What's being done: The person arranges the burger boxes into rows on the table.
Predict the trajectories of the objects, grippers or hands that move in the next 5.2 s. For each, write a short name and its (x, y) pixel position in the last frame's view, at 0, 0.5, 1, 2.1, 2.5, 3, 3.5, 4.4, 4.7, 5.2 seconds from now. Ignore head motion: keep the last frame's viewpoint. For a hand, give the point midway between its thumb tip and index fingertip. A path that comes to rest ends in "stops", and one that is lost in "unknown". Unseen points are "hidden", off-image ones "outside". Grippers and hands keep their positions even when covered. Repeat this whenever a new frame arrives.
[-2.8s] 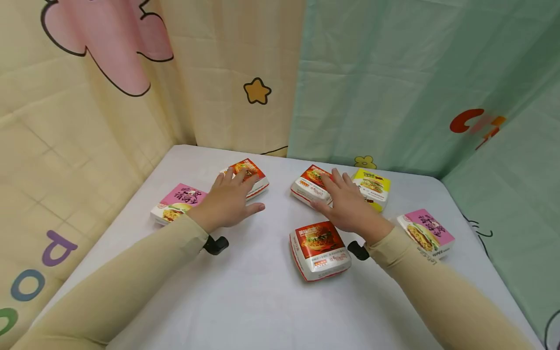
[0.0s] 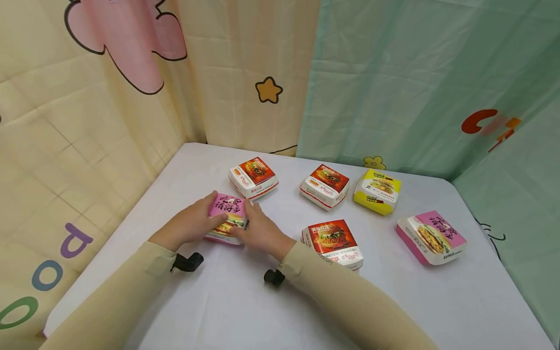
pink and white burger box: (227, 218) (231, 218) (235, 219) (241, 218) stops
left hand: (219, 205) (223, 207) (227, 208) (232, 208) stops

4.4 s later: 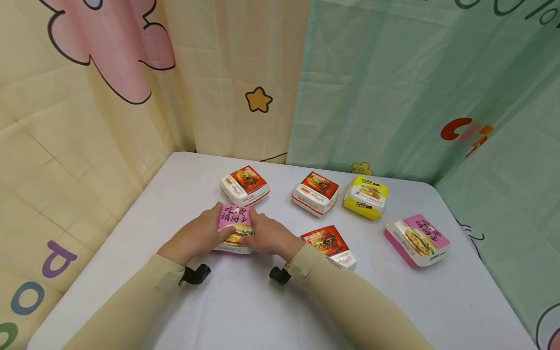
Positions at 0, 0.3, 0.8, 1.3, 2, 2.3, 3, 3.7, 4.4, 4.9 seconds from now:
left hand: (224, 218) (225, 218) (224, 218) (224, 217) (218, 201) (216, 181) (226, 172) (233, 181) stops
right hand: (241, 225) (242, 225) (242, 225) (243, 224) (251, 210) (256, 197) (251, 188) (251, 191) (253, 183) (253, 183)

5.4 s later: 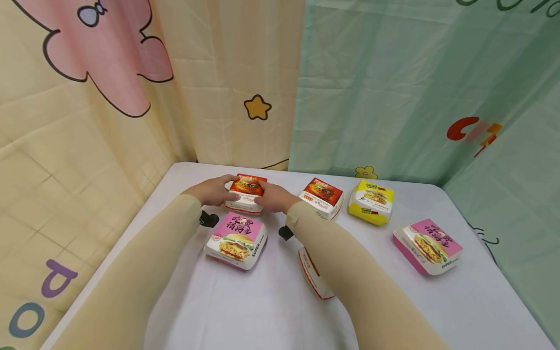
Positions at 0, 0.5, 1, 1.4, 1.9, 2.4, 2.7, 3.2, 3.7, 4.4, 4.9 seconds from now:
left hand: (237, 188) (236, 188) (237, 186) (239, 186) (240, 190) (239, 195) (239, 192) (238, 192) (238, 190) (234, 188) (224, 183)
right hand: (254, 190) (254, 190) (255, 189) (255, 192) (253, 197) (252, 198) (254, 195) (257, 194) (258, 195) (261, 192) (269, 183)

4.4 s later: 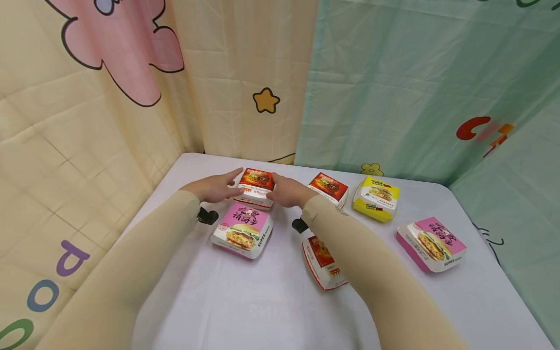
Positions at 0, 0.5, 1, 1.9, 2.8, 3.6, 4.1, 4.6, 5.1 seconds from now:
left hand: (241, 180) (231, 175) (237, 177) (298, 162) (320, 180) (319, 188) stops
right hand: (267, 185) (276, 176) (308, 181) (337, 187) (331, 193) stops

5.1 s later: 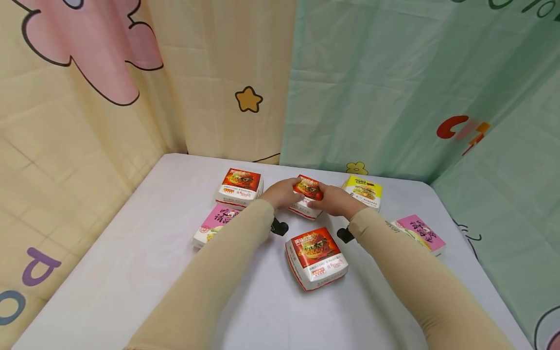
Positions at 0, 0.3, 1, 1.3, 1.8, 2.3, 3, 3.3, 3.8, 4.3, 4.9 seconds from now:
red and white burger box: (306, 195) (305, 195) (302, 195) (298, 194) (294, 195) (292, 195) stops
left hand: (301, 188) (300, 188) (294, 187) (289, 187) (284, 188) (283, 188) (282, 189) (282, 189) (282, 188) (281, 182) (293, 212)
right hand: (312, 195) (311, 195) (307, 193) (304, 194) (300, 194) stops

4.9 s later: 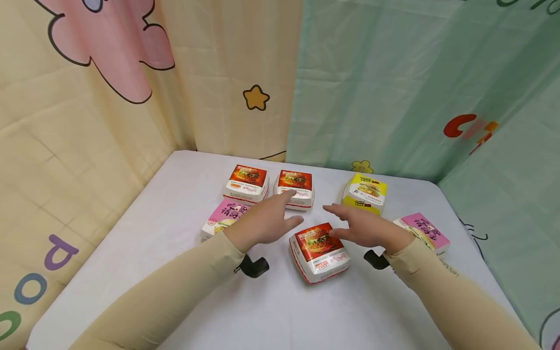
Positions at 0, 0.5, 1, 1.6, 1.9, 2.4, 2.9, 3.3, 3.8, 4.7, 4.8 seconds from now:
red and white burger box: (319, 253) (316, 252) (316, 253) (316, 254) (316, 254) (315, 253) (315, 254) (311, 252) (303, 249) (298, 242) (299, 241)
left hand: (297, 207) (301, 248) (301, 251) (300, 253) (300, 253) (300, 253) (299, 252) (296, 249) (290, 245) (287, 235) (287, 234)
right hand: (323, 222) (319, 244) (318, 245) (318, 247) (318, 247) (318, 246) (317, 246) (314, 246) (307, 242) (303, 236) (303, 235)

